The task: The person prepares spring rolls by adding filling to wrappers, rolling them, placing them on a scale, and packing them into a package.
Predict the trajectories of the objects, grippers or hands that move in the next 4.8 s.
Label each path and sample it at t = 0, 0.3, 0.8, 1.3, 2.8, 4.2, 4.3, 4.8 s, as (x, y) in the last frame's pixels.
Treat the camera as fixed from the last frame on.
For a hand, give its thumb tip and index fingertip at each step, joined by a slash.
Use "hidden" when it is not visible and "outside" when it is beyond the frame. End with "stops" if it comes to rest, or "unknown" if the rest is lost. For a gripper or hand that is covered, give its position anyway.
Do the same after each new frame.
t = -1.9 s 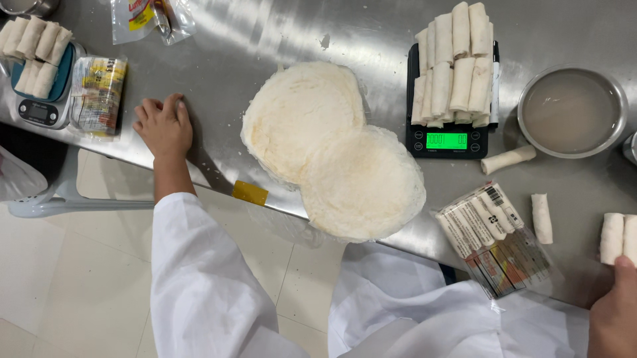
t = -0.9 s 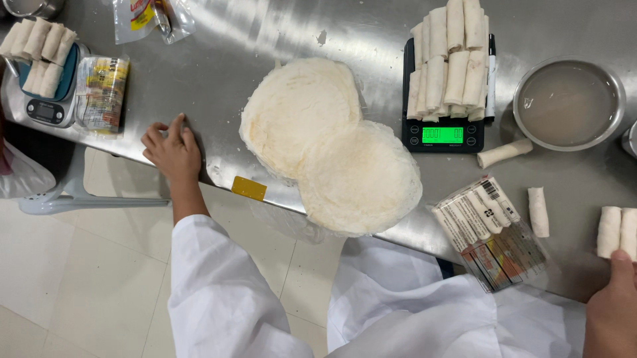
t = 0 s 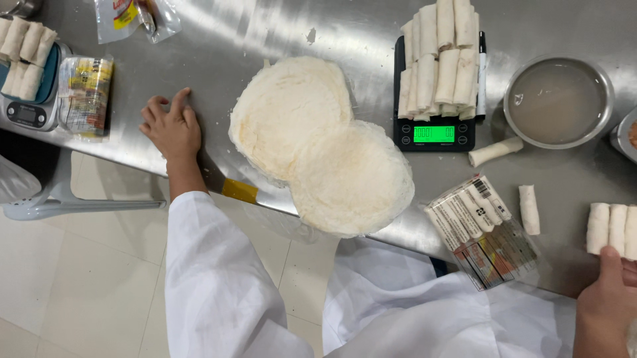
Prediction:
bunch of spring rolls: (615, 231) (613, 230) (613, 231) hidden outside (520, 258) (534, 262) (626, 324)
left hand: (184, 110)/(190, 92) (191, 122)/(195, 106) (198, 120)/(202, 112) (180, 129)/(183, 120) (353, 153)/(345, 130) (529, 239)/(515, 220) (538, 247)/(521, 230) (561, 341)/(555, 311)

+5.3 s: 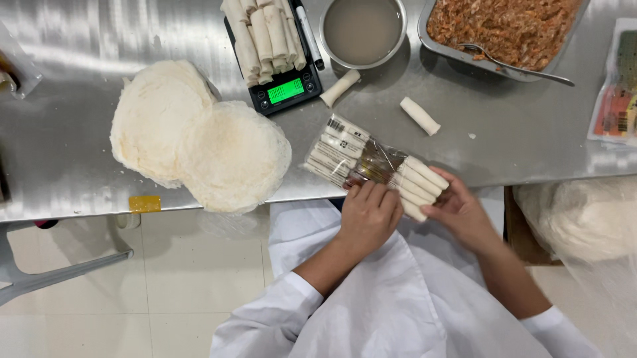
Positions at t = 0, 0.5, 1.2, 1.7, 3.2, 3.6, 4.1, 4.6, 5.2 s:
bunch of spring rolls: (419, 187) (387, 172) (370, 158) (370, 158) hidden hidden hidden hidden hidden
left hand: (399, 196)/(392, 195) (340, 156)/(337, 123) (358, 128)/(356, 98) (367, 72)/(357, 54) (36, 180)/(34, 143) (31, 176)/(32, 142) (34, 201)/(36, 164) (35, 175)/(33, 136) (52, 168)/(54, 137)
right hand: (423, 213)/(428, 167) (394, 199)/(407, 156) (408, 164)/(410, 148) (420, 155)/(416, 149) (435, 148)/(429, 143) (433, 149)/(430, 144) (432, 149)/(428, 143) (435, 150)/(431, 144) (437, 151)/(432, 143)

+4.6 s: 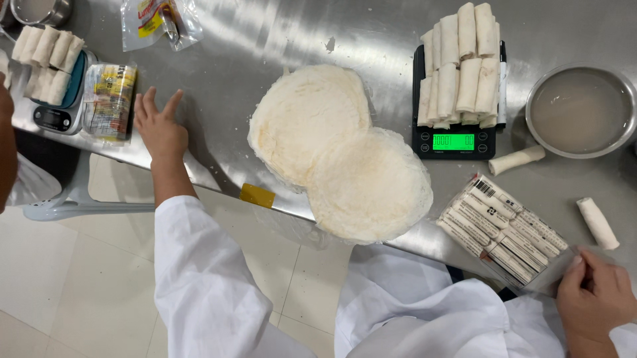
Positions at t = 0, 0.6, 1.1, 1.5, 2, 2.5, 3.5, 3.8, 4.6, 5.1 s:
left hand: (168, 131)/(181, 95) (181, 128)/(194, 99) (172, 147)/(186, 122) (178, 134)/(193, 100) (208, 117)/(225, 99) (196, 123)/(214, 102) (212, 118)/(232, 92) (232, 113)/(230, 117) (196, 138)/(195, 106) (513, 168)/(509, 170)
right hand: (586, 258)/(583, 251) (588, 261)/(585, 250) (587, 257)/(584, 249) (585, 256)/(585, 248) (586, 258)/(584, 249) (586, 258)/(583, 248) (585, 257)/(582, 248) (582, 256)/(581, 249) (585, 259)/(578, 253) (614, 242)/outside

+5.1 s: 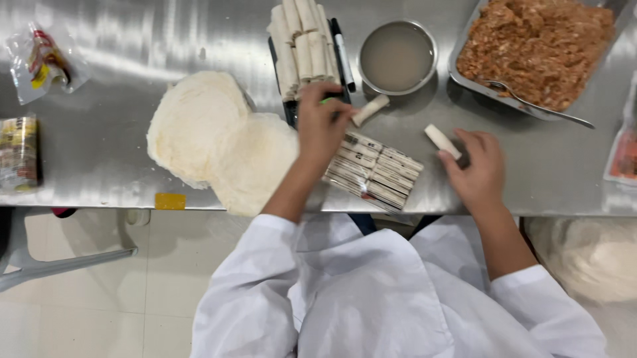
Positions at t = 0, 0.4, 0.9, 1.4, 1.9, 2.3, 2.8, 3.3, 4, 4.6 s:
clear printed spring roll package: (372, 171) (372, 171) (372, 171) (374, 173) (373, 169) (381, 169) (424, 168) (435, 152) stops
single spring roll: (443, 142) (451, 182) (445, 219) (432, 213) (413, 221) (411, 226) (430, 226) (448, 212) (445, 209) hidden
left hand: (350, 110)/(344, 112) (434, 176)/(430, 157) (425, 227)/(411, 191) (413, 212)/(417, 196) (366, 191)/(331, 175) (370, 193)/(350, 154) (403, 188)/(396, 147) (440, 217)/(433, 196) (441, 214)/(451, 200) (436, 179)/(450, 158)
right hand: (446, 148)/(459, 132) (455, 192)/(457, 176) (442, 227)/(447, 210) (436, 219)/(436, 206) (418, 226)/(416, 211) (416, 234)/(412, 219) (432, 234)/(434, 219) (451, 219)/(457, 204) (448, 210)/(469, 195) (448, 191)/(489, 150)

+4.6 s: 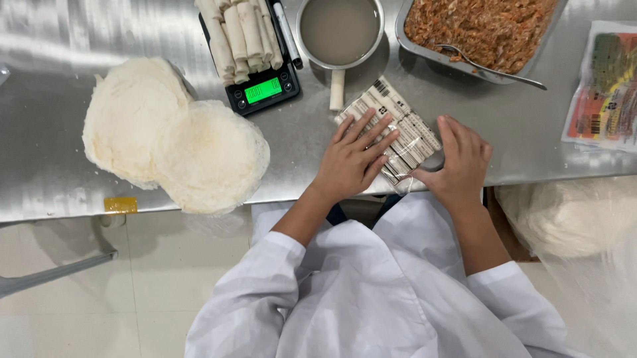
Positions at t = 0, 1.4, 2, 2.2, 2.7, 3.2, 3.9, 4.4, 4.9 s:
clear printed spring roll package: (390, 131) outside outside stops
single spring roll: (337, 89) (337, 89) (337, 89) (337, 89) (337, 89) (331, 100) outside outside outside
thin stack of round wrappers: (212, 156) (212, 156) (212, 156) (212, 156) (212, 156) (212, 156) (212, 156) (209, 158) (332, 148)
left hand: (388, 157)/(400, 133) (292, 141)/(284, 122) (292, 143)/(284, 126) (282, 147)/(277, 131) (261, 174)/(234, 156) (268, 191)/(249, 175) (241, 157)/(234, 141) (211, 154)/(209, 152) (265, 181)/(284, 181)
right hand: (406, 167)/(442, 120) outside outside unknown

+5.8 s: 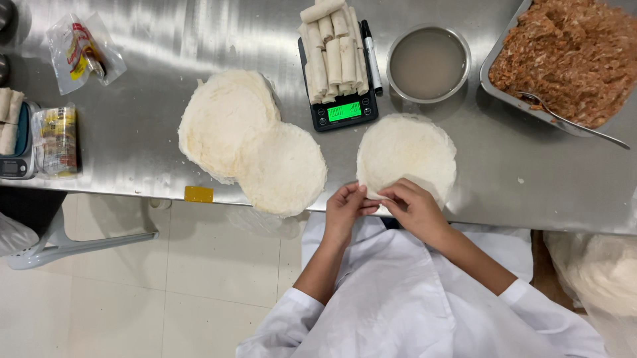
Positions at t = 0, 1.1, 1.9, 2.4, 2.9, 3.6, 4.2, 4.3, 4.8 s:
thin stack of round wrappers: (406, 164) (412, 166) (409, 166) (412, 169) (406, 175) (412, 176) stops
left hand: (365, 186)/(368, 186) (367, 187)/(371, 186) (378, 184)/(379, 179) (375, 177)/(387, 177) (352, 176)/(354, 169) (378, 182)/(373, 175) stops
right hand: (383, 200)/(380, 194) (410, 180)/(404, 161) (390, 181)/(384, 181) (389, 192)/(385, 195) (390, 191)/(385, 186) (381, 180)/(377, 177) (383, 185)/(378, 184) (383, 186)/(379, 184) (382, 184)/(384, 177)

